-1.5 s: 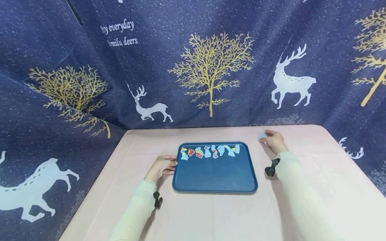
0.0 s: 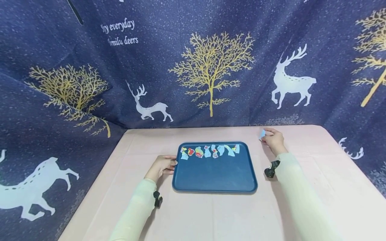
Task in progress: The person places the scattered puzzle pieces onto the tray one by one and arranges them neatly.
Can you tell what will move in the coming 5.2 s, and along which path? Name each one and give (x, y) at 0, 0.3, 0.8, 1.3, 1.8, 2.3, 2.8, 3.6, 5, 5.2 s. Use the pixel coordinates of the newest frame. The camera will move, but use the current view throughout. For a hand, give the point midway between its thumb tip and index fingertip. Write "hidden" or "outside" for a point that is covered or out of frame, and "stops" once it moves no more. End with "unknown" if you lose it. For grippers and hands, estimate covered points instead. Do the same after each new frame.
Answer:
light blue puzzle piece: (262, 135) (261, 135) (256, 133) (243, 132) (228, 137) (212, 144) (197, 153) (184, 165) stops
right hand: (264, 134) (263, 134) (258, 132) (244, 131) (229, 136) (213, 143) (197, 152) (183, 164) (182, 167) (184, 163)

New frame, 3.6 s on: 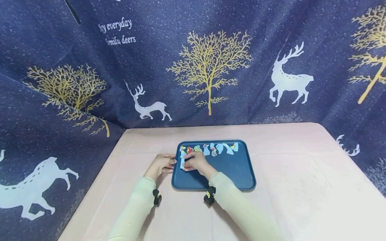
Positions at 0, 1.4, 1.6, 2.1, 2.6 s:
left hand: (175, 161) (175, 160) (175, 160) (164, 145) (164, 138)
right hand: (182, 162) (181, 166) (182, 162) (219, 143) (276, 133)

